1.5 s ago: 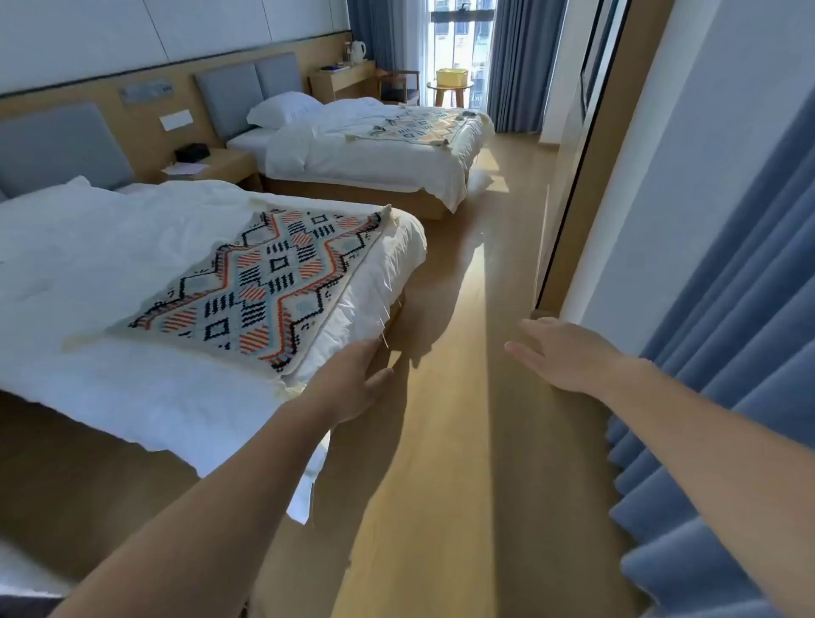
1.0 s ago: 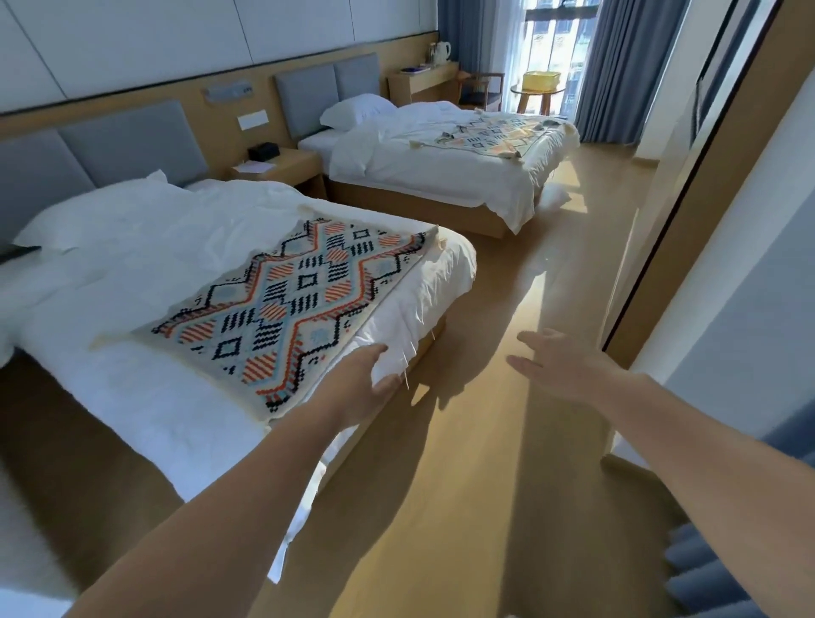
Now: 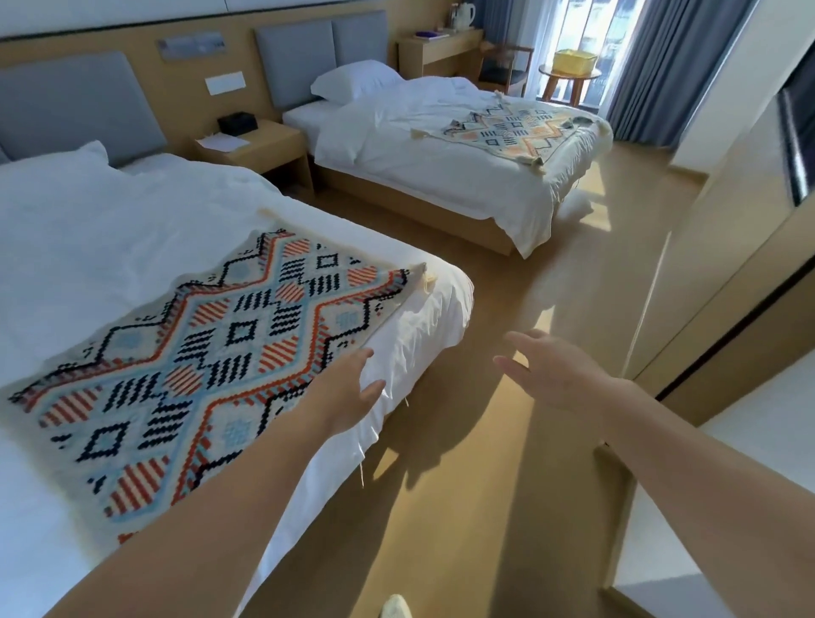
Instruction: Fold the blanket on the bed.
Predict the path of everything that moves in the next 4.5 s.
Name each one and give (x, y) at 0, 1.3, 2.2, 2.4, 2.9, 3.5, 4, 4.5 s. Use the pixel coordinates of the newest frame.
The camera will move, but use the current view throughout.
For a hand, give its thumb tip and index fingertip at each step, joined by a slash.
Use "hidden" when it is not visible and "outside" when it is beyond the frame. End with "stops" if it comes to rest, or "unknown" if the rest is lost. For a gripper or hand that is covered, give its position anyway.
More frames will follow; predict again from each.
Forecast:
patterned knit blanket with tassels: (223, 354) (223, 354) (223, 354) (223, 354) (223, 354) (223, 354) (223, 354) (261, 345)
left hand: (385, 377)/(370, 344) (332, 239)/(313, 236) (291, 273)/(272, 273) (279, 275)/(260, 275) (275, 282)/(256, 280) (275, 284)/(256, 283) (242, 254)/(229, 229) (242, 266)/(245, 274)
right hand: (496, 354)/(510, 347) (389, 208)/(387, 206) (315, 262)/(304, 257) (303, 264)/(293, 257) (274, 244)/(264, 237) (284, 221)/(281, 222) (311, 210)/(303, 216) (323, 202)/(319, 205)

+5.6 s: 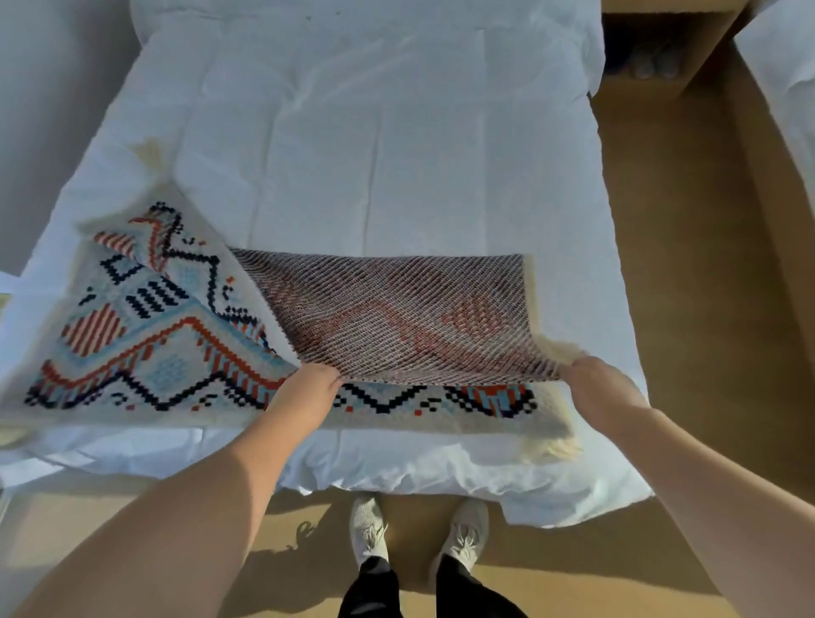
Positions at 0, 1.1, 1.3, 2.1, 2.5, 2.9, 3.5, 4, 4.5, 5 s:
patterned knit blanket with tassels: (306, 334) (298, 337) (298, 337) (298, 337) (298, 337) (298, 337) (282, 337) (271, 346) (251, 338) (269, 342)
left hand: (336, 378)/(326, 397) (231, 420)/(246, 384) (145, 423)/(165, 388) outside (11, 267)/(36, 249) (82, 246)/(104, 229) (122, 231)/(155, 229) (59, 264)/(63, 271) outside outside/(21, 406)
right hand: (581, 376)/(557, 366) (468, 391)/(468, 392) (402, 369)/(398, 381) (178, 309)/(188, 311) (178, 262)/(189, 265) (183, 241)/(212, 242) (140, 267)/(138, 280) (130, 296)/(118, 304) (88, 354)/(88, 360) (109, 414)/(109, 409)

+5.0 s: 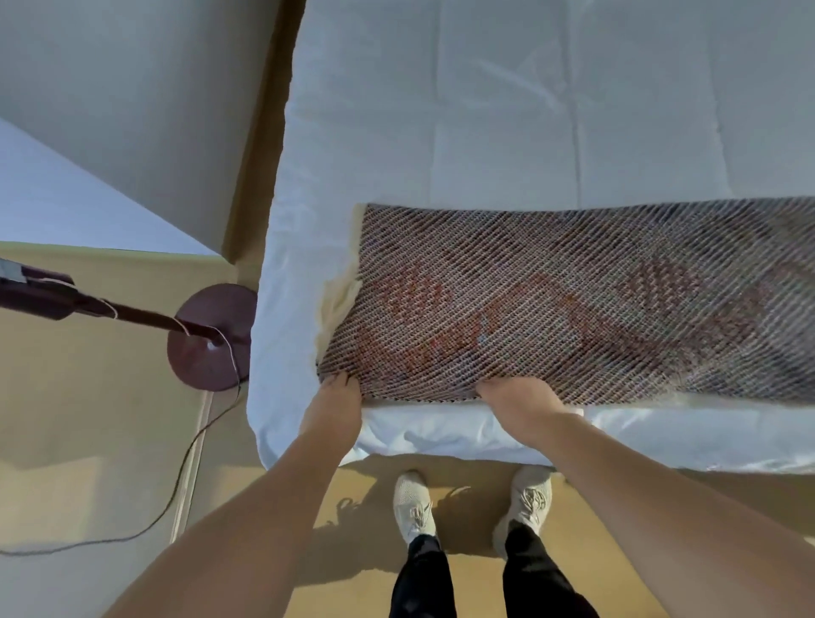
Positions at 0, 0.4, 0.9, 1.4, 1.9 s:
patterned knit blanket with tassels: (592, 306) (621, 311) stops
left hand: (347, 399)/(355, 386) (440, 377)/(435, 344) (675, 367)/(651, 326) (733, 372)/(719, 329) outside
right hand: (511, 398)/(487, 391) (567, 398)/(564, 362) (774, 386)/(789, 345) outside outside

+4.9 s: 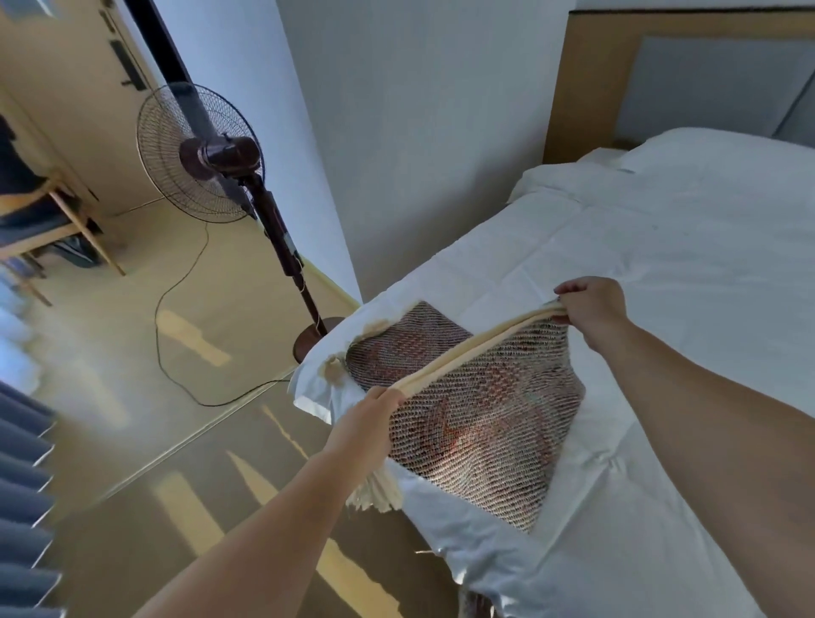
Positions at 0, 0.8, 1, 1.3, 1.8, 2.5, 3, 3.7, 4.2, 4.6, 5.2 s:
patterned knit blanket with tassels: (465, 401) (428, 347) (413, 349) (409, 364) (444, 374) (444, 374) (444, 374) (442, 367) (412, 335) (403, 342) (409, 351)
left hand: (374, 427)/(404, 395) (338, 337)/(363, 325) (333, 337)/(357, 330) (335, 348)/(357, 342) (383, 344)/(393, 331) (479, 409)/(484, 386) (484, 502)/(508, 489) (500, 450)/(506, 452) (414, 353)/(417, 357) (361, 335)/(365, 332) (379, 332)/(384, 323)
right hand: (564, 300)/(552, 293) (465, 265)/(457, 263) (443, 272)/(441, 271) (430, 288)/(431, 287) (423, 319)/(439, 311) (525, 383)/(554, 379) (524, 410)/(551, 401) (527, 343)/(519, 333) (482, 289)/(484, 287) (426, 284)/(435, 280) (413, 299)/(427, 292)

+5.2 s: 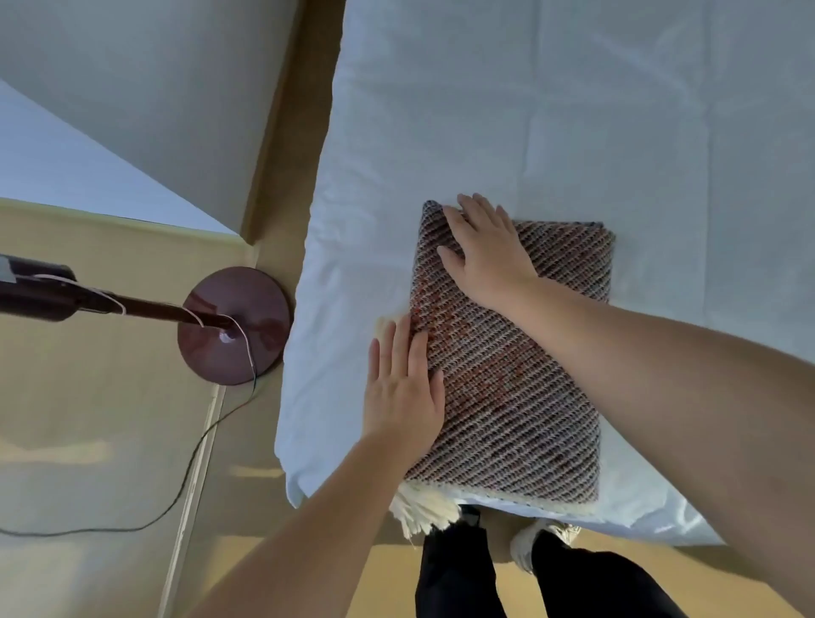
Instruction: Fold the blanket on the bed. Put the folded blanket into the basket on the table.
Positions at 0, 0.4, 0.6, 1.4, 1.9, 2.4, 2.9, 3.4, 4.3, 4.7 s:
patterned knit blanket with tassels: (507, 357) (507, 357) (507, 357) (504, 362) outside hidden hidden hidden hidden hidden
left hand: (436, 370)/(417, 334) (470, 320)/(439, 279) (464, 326)/(415, 286) (454, 337)/(433, 324) outside unknown
right hand: (441, 241)/(449, 200) (542, 279)/(570, 235) (525, 336)/(556, 291) (564, 348)/(578, 341) outside unknown

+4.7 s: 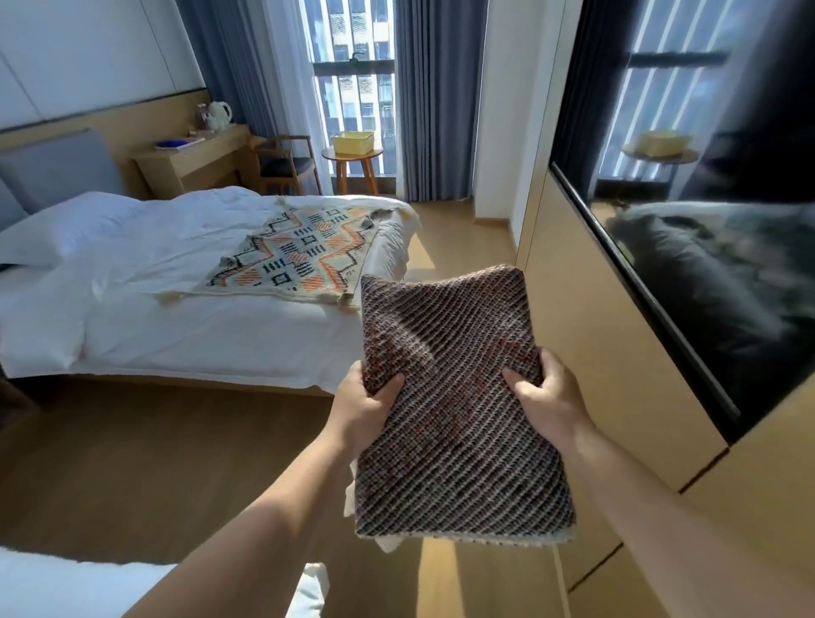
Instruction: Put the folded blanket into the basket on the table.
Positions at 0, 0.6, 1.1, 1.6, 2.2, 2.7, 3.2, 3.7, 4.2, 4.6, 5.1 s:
patterned knit blanket with tassels: (456, 408) (421, 248) (454, 173) (452, 122) (437, 102) (445, 86) (439, 88) (429, 89) (423, 94) (420, 93) (398, 91)
left hand: (405, 379)/(390, 368) (395, 227)/(388, 226) (432, 155)/(426, 153) (430, 106)/(424, 103) (422, 91)/(419, 88) (432, 77)/(426, 74) (427, 80)/(422, 78) (419, 81)/(415, 80) (415, 87)/(412, 86) (413, 87)/(408, 86) (391, 86)/(387, 86)
right hand: (508, 370)/(511, 356) (454, 231)/(462, 226) (479, 154)/(484, 150) (472, 101)/(475, 95) (455, 89)/(456, 86) (459, 73)/(458, 71) (450, 77)/(449, 74) (438, 80)/(438, 77) (431, 86)/(431, 83) (426, 86)/(425, 84) (404, 85)/(403, 83)

